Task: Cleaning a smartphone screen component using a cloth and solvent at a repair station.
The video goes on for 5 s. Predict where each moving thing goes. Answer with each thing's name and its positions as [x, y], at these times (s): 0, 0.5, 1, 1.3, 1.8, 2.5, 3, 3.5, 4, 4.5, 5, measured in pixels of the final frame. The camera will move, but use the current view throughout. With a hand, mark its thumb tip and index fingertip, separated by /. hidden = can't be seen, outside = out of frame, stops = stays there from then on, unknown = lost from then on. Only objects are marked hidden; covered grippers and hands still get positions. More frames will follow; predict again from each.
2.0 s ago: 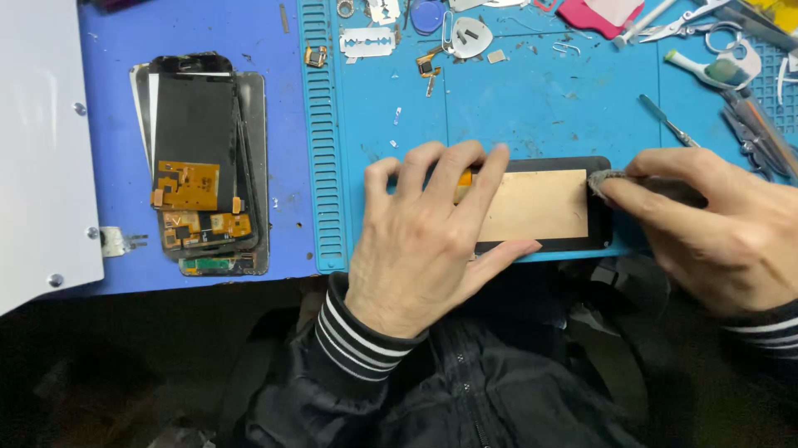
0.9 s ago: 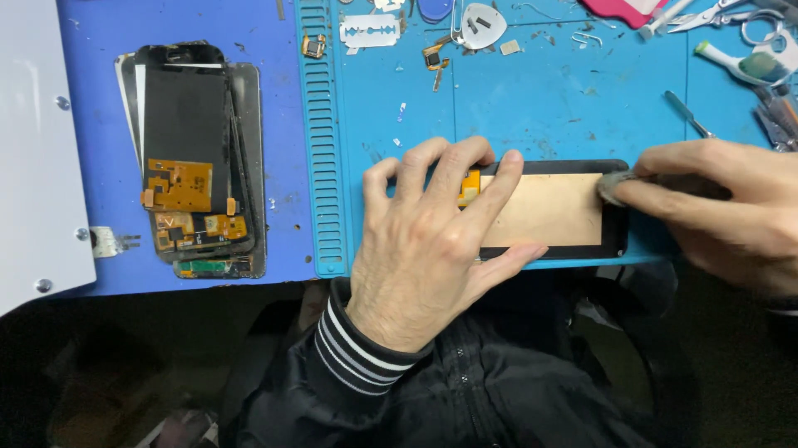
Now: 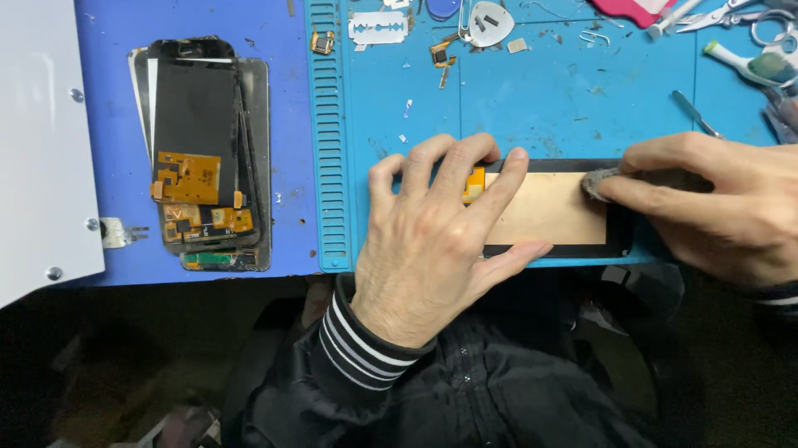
gray cleaning cloth: [595, 183] [592, 178] [598, 178] [583, 188] [588, 183] [609, 183] [609, 183] [589, 201] [580, 201] [580, 203] [587, 205]
right hand: [664, 198]/[603, 180] [656, 187]/[600, 172] [659, 185]/[602, 175] [654, 190]/[588, 190] [651, 192]/[589, 182] [675, 186]/[615, 179] [680, 203]/[614, 182] [649, 226]/[593, 201] [632, 208]/[580, 204] [645, 210]/[586, 207] [648, 230]/[588, 208]

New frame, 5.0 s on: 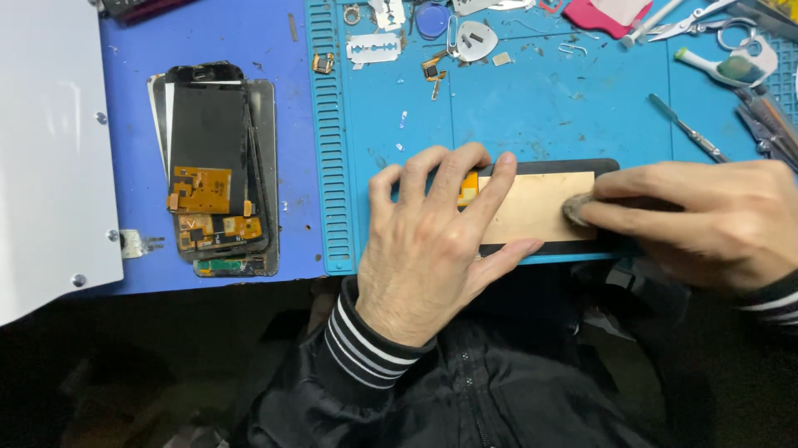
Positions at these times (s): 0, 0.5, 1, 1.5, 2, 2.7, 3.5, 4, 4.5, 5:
gray cleaning cloth: [575, 208] [590, 206] [591, 200] [594, 186] [594, 177] [596, 174] [572, 215] [597, 196] [596, 197] [595, 204]
right hand: [632, 228]/[576, 211] [659, 221]/[593, 205] [662, 224]/[598, 196] [650, 198]/[596, 182] [648, 196]/[600, 176] [638, 189]/[600, 171] [616, 226]/[573, 210] [657, 218]/[604, 195] [655, 220]/[601, 193] [646, 218]/[596, 201]

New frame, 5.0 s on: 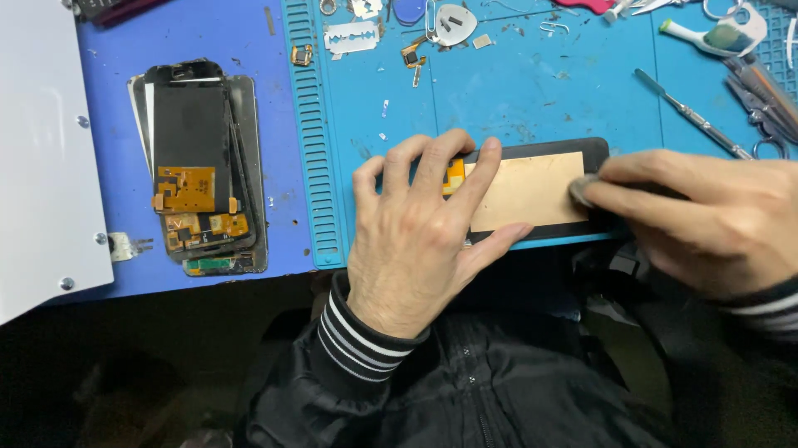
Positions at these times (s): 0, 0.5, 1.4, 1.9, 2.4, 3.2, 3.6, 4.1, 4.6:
gray cleaning cloth: [581, 189] [578, 194] [571, 192] [567, 215] [577, 197] [585, 186] [596, 192] [577, 191] [573, 208]
right hand: [632, 200]/[582, 185] [631, 207]/[582, 189] [622, 198]/[570, 192] [627, 223]/[571, 213] [646, 213]/[581, 191] [641, 190]/[588, 179] [662, 217]/[602, 191] [641, 212]/[583, 190] [610, 233]/[573, 207]

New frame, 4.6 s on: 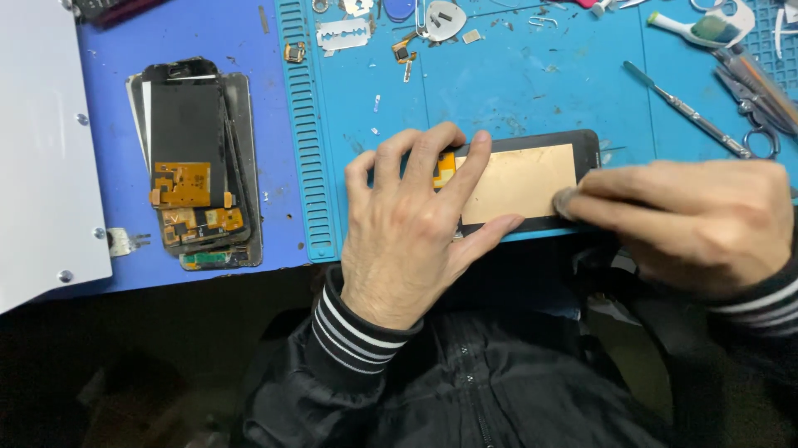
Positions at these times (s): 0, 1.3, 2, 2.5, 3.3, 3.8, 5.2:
gray cleaning cloth: [565, 202] [589, 190] [570, 190] [568, 200] [577, 195] [571, 195] [580, 214]
right hand: [600, 225]/[565, 201] [655, 216]/[594, 187] [621, 206]/[572, 185] [604, 207]/[569, 195] [626, 203]/[580, 191] [611, 199]/[568, 193] [648, 235]/[586, 213]

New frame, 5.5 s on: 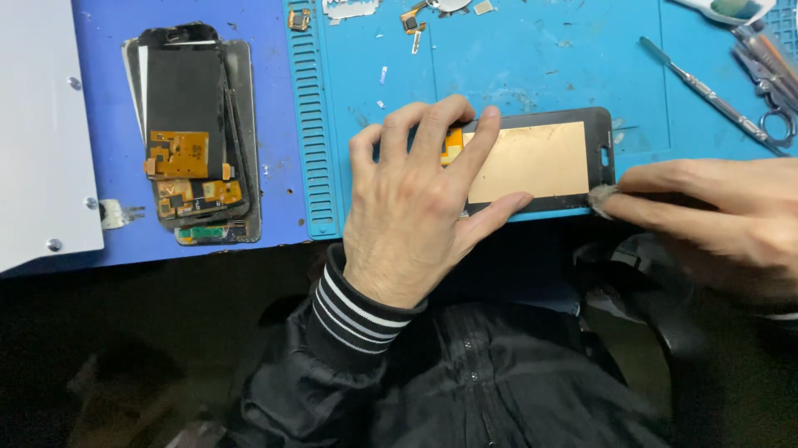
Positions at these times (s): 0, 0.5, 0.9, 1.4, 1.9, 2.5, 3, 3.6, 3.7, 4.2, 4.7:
gray cleaning cloth: [600, 198] [598, 195] [570, 194] [565, 198] [550, 193] [559, 195] [554, 171] [549, 163] [587, 174] [569, 173] [552, 157]
right hand: [675, 223]/[607, 197] [663, 230]/[605, 196] [641, 214]/[577, 194] [634, 226]/[570, 198] [612, 218]/[552, 194] [630, 212]/[562, 194] [603, 183]/[556, 172] [601, 171]/[551, 161] [634, 193]/[592, 168] [632, 186]/[572, 167] [612, 177]/[556, 152]

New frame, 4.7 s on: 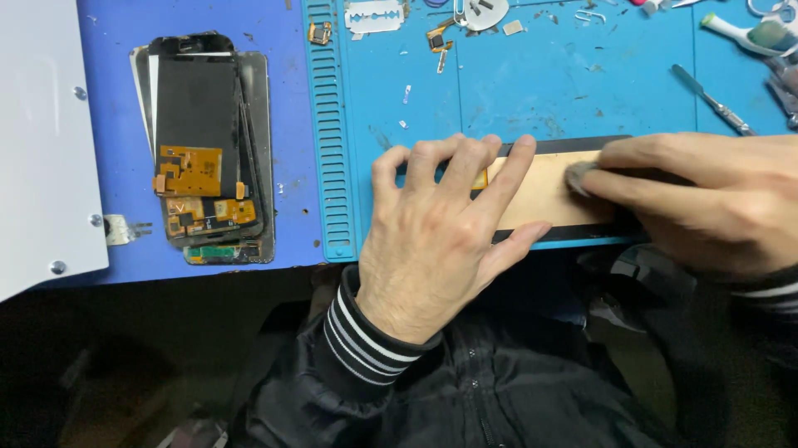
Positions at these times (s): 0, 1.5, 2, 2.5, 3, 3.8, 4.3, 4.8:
gray cleaning cloth: [579, 177] [591, 169] [603, 169] [595, 171] [533, 167] [573, 172] [531, 166] [788, 231]
left hand: [545, 222]/[523, 141] [544, 227]/[516, 141] [545, 228]/[512, 143] [544, 223]/[511, 139] [541, 226]/[513, 135] [545, 231]/[515, 140] [545, 228]/[515, 136] [567, 240]/[532, 170]
right hand: [641, 201]/[584, 172] [649, 184]/[592, 168] [670, 175]/[607, 167] [659, 184]/[597, 171] [579, 169]/[537, 171] [624, 176]/[570, 171] [601, 173]/[549, 169] [779, 237]/[739, 219]

